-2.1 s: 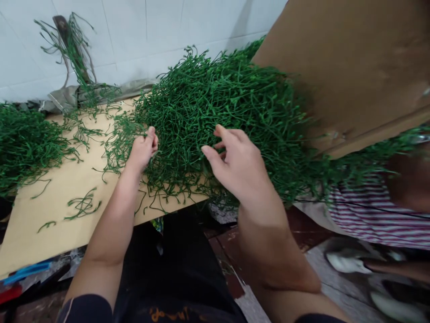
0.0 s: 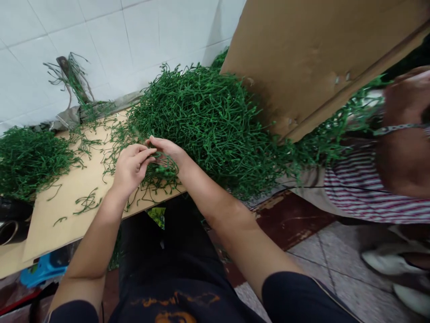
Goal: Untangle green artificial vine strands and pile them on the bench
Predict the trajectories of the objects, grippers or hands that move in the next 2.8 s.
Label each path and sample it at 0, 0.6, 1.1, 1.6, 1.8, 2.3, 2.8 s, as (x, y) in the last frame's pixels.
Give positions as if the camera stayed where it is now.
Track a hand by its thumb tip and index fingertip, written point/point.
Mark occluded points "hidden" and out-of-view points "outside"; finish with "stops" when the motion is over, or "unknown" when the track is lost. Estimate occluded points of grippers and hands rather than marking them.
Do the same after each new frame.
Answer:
small bunch of green vine strands: (157, 157) (148, 128) (137, 103) hidden hidden hidden hidden
small tangle of green vine strands: hidden hidden hidden hidden (118, 145) (127, 138) (111, 140)
green artificial vine strand: hidden hidden hidden hidden hidden (133, 142) (151, 147)
left hand: (150, 157)/(155, 152) (149, 170)/(143, 183) (140, 171)/(141, 187) (129, 165)/(126, 159) (128, 145)/(124, 140) (117, 132)/(125, 134) (102, 134)/(106, 132)

